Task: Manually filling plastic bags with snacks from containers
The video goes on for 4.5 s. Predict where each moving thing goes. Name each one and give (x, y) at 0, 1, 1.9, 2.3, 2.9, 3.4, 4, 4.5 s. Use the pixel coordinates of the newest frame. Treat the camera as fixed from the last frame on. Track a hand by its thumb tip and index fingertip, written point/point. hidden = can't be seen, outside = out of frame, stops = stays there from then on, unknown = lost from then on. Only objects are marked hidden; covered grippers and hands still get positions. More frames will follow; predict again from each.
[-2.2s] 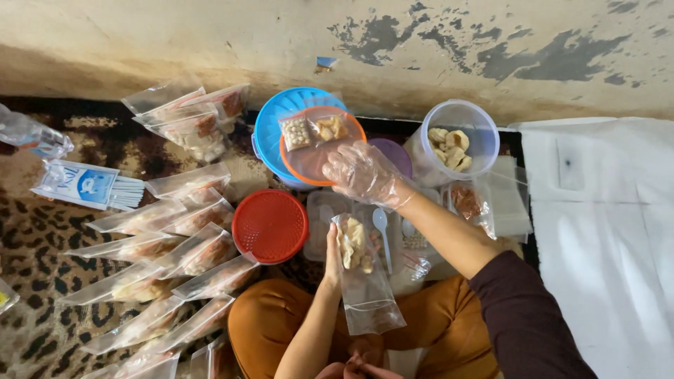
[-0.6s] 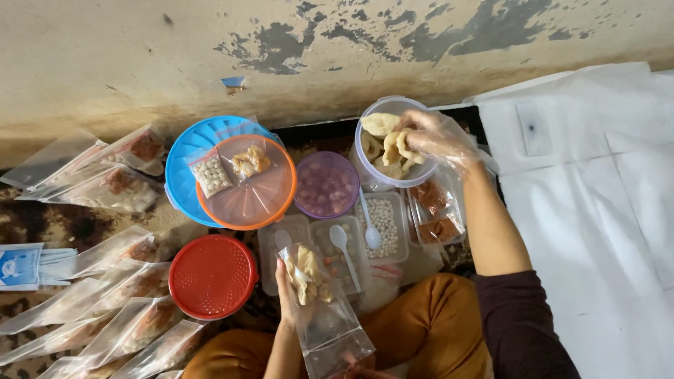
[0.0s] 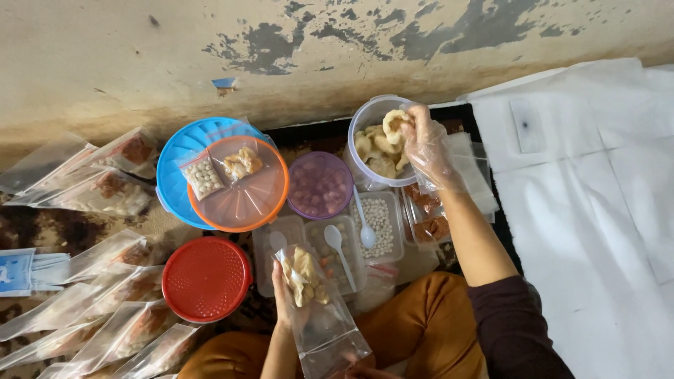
clear zip bag of snacks: (316, 307) (310, 312) outside (324, 378) outside outside (313, 350) (310, 332)
pale curled snack piece: (395, 126) (408, 216) outside outside outside outside (312, 357) (309, 339)
left hand: (276, 262)/(309, 250) (263, 270)/(296, 262) (270, 338)/(300, 321) (278, 336)/(306, 302) (282, 331)/(311, 303) (289, 334)/(322, 307) (269, 326)/(297, 305) (267, 306)/(292, 286)
right hand: (408, 125)/(407, 113) (403, 218)/(414, 202) outside outside outside outside outside (262, 208)/(278, 206)

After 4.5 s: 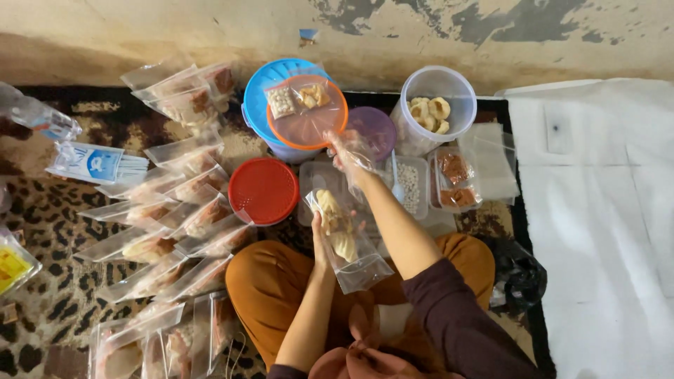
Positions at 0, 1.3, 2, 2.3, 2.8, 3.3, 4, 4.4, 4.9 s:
clear zip bag of snacks: (344, 241) (352, 241) (351, 240) (352, 238) (351, 238) (343, 230) (365, 228) (364, 222) (362, 212)
round orange lid: (306, 113) (438, 99) stops
pale curled snack piece: (343, 246) (352, 244) (351, 243) (351, 242) (350, 241) (347, 236) (365, 228) (362, 218) (355, 204)
small packet of golden crisps: (313, 96) (462, 95) (464, 92) (463, 91) (482, 81) (440, 152) (412, 253) (421, 247) (411, 250)
small packet of white balls: (280, 101) (419, 81) stops
left hand: (315, 209)/(334, 204) (327, 204)/(343, 203) (327, 205)/(342, 203) (327, 206)/(350, 199) (325, 206)/(347, 199) (315, 201)/(335, 200) (329, 198)/(345, 197) (325, 191)/(342, 191) (317, 177)/(336, 180)
right hand: (325, 131)/(335, 136) (456, 122)/(451, 134) (453, 117)/(482, 123) (453, 94)/(482, 66) (466, 89)/(482, 64) (441, 157)/(441, 136) (413, 261)/(410, 253) (415, 248)/(423, 243) (403, 253)/(409, 247)

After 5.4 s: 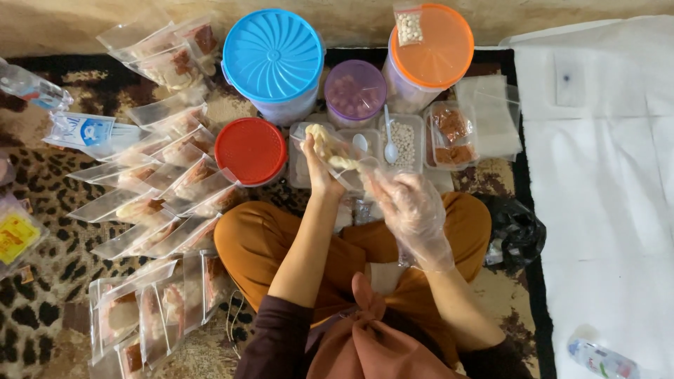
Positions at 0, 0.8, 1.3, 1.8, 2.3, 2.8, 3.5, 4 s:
clear zip bag of snacks: (345, 162) (344, 162) (347, 165) (345, 166) (382, 168) (390, 204) stops
pale curled snack piece: (343, 163) (351, 170) (360, 171) (371, 173) (384, 174) (402, 202) (394, 206) (391, 203)
small packet of golden crisps: (377, 182) (376, 174) (357, 170) (350, 162) hidden hidden hidden hidden
left hand: (307, 132)/(331, 138) (321, 141)/(318, 149) (319, 145)/(339, 145) (315, 149)/(346, 146) (357, 177)/(328, 156) (390, 224)/(389, 184) (361, 187)/(376, 179) (361, 191)/(375, 181)
right hand: (380, 188)/(385, 181) (373, 169)/(382, 177) (382, 193)/(359, 183) (387, 198)/(358, 182) (403, 165)/(405, 164) (400, 160)/(412, 182) (394, 182)/(401, 183) (387, 171)/(373, 170)

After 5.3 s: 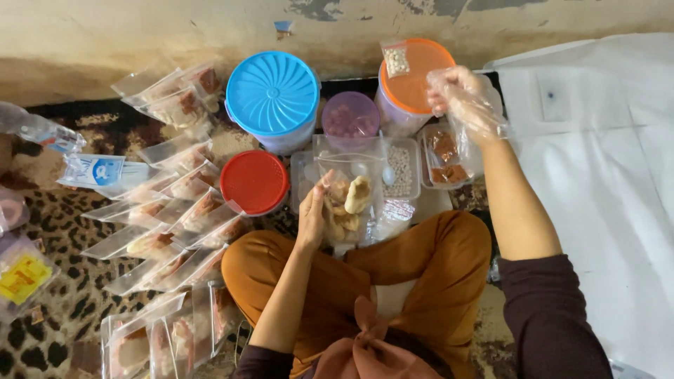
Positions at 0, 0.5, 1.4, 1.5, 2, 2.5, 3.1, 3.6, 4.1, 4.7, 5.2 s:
clear zip bag of snacks: (348, 194) (335, 167) (353, 196) (354, 202) (371, 228) (373, 237) (371, 236) (369, 233) (371, 235) (372, 241) (372, 242)
pale curled snack piece: (357, 195) (343, 166) (358, 200) (360, 206) (377, 231) (385, 240) (382, 237) (380, 234) (383, 237) stops
small packet of golden crisps: (336, 189) (323, 162) (340, 191) (342, 197) hidden hidden hidden hidden hidden hidden hidden
small packet of white balls: (396, 61) (395, 57) (365, 128) (366, 136) (373, 199) (370, 227) (365, 226) (361, 223) (366, 231) stops
left hand: (319, 188)/(332, 174) (304, 159)/(318, 147) (322, 187)/(336, 176) (323, 196)/(336, 185) (343, 217)/(356, 206) (350, 223)/(364, 214) (350, 219)/(363, 210) (348, 216)/(359, 206) (352, 220)/(364, 209) (386, 245)/(373, 222) (382, 241)/(373, 231)
right hand: (430, 82)/(430, 82) (391, 63)/(412, 47) (364, 141)/(354, 123) (368, 150)/(361, 129) (360, 190)/(362, 197) (376, 225)/(368, 209) (382, 222)/(362, 207) (374, 211)/(350, 189) (369, 221)/(360, 216) (361, 219)/(349, 217) (355, 224)/(349, 219)

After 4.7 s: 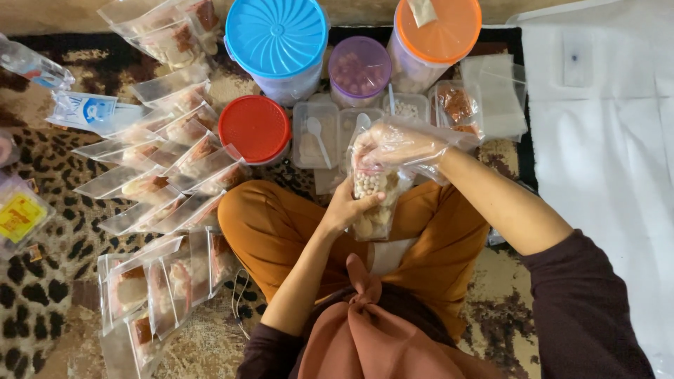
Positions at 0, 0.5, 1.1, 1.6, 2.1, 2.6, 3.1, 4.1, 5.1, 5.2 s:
clear zip bag of snacks: (375, 194) (375, 195) (365, 180) (353, 146) (353, 119) (353, 118) (354, 130) (355, 131) (360, 141) (360, 142)
pale curled snack piece: (390, 188) (390, 191) (378, 181) (364, 140) (365, 112) (365, 112) (365, 120) (367, 120) (372, 135) (372, 136)
small packet of white balls: (366, 184) (367, 185) (355, 175) (341, 140) (343, 112) (342, 113) (342, 122) (344, 121) (349, 134) (349, 134)
small packet of pale powder: (422, 12) (422, 12) (422, 12) (422, 12) (420, 4) (431, 18) (412, 115) (405, 122) (375, 33) (376, 35)
left hand: (389, 198)/(377, 176) (385, 194)/(376, 184) (335, 159)/(353, 148) (321, 127)/(340, 113) (322, 97)/(340, 87) (323, 98)/(341, 87) (323, 106)/(342, 96) (327, 107)/(347, 94) (329, 117)/(352, 107) (330, 117)/(353, 108)
right hand: (365, 168)/(353, 166) (358, 174)/(352, 169) (348, 149)/(348, 142) (407, 30)/outside (408, 21)/(421, 4) (420, 15)/(416, 24) (404, 112)/(410, 108) (416, 110)/(412, 103) (369, 30)/(373, 44) (374, 27)/(380, 45)

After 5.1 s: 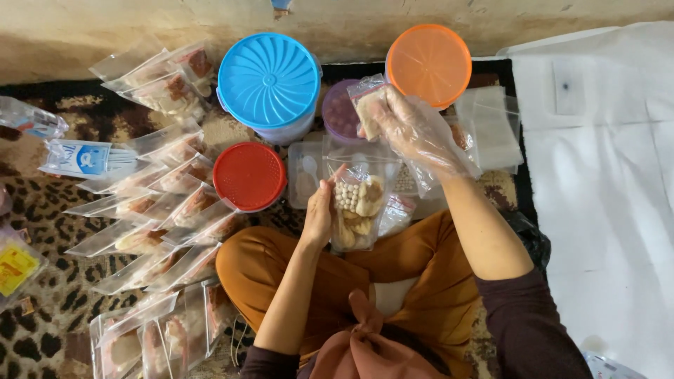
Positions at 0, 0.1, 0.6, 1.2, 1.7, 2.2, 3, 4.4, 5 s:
clear zip bag of snacks: (358, 202) (358, 202) (358, 206) (360, 209) (357, 210) (362, 213) (365, 215) (372, 225) (370, 223)
pale curled snack piece: (370, 196) (370, 196) (371, 201) (371, 209) (369, 209) (368, 225) hidden hidden hidden
small packet of white balls: (347, 195) (347, 195) (348, 198) (348, 204) (346, 203) (348, 214) stops
small packet of pale powder: (370, 109) (370, 112) (363, 132) (369, 130) (365, 150) (366, 198) (364, 206) (372, 215) (367, 213)
left hand: (326, 181)/(349, 166) (327, 181)/(350, 167) (330, 183)/(354, 172) (329, 189)/(352, 178) (331, 188)/(356, 179) (342, 192)/(360, 191) (370, 237)/(357, 188) (378, 237)/(368, 214) (379, 229)/(369, 208)
right hand: (363, 107)/(368, 117) (369, 106)/(375, 119) (357, 131)/(363, 135) (366, 128)/(369, 124) (370, 146)/(371, 138) (372, 198)/(366, 187) (373, 206)/(377, 202) (371, 203)/(367, 206) (367, 196)/(371, 198)

